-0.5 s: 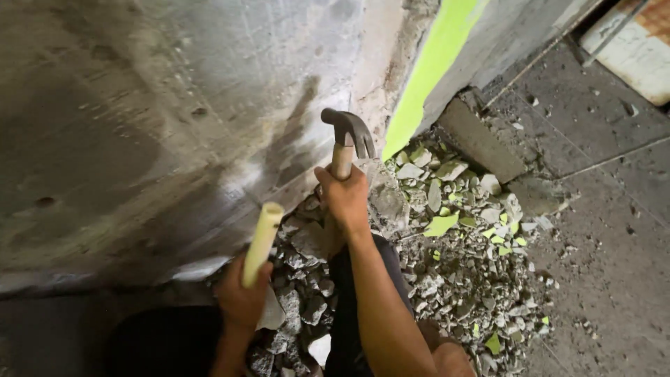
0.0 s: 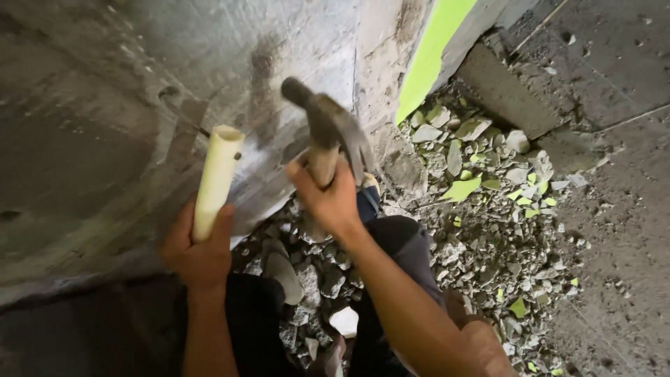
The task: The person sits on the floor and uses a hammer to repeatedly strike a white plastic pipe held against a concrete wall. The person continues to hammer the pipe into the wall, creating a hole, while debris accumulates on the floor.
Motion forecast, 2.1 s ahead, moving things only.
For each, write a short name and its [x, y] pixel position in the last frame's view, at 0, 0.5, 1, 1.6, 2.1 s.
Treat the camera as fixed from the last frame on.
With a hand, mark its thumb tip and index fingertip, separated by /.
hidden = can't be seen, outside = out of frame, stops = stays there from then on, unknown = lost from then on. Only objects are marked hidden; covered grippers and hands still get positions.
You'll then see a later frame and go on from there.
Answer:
claw hammer with wooden handle: [327, 138] [291, 252] [293, 251] [300, 221] [296, 222]
right hand: [291, 166]/[301, 171] [280, 245]/[270, 233] [267, 240]/[270, 238] [254, 198]/[267, 200] [262, 214]/[260, 200]

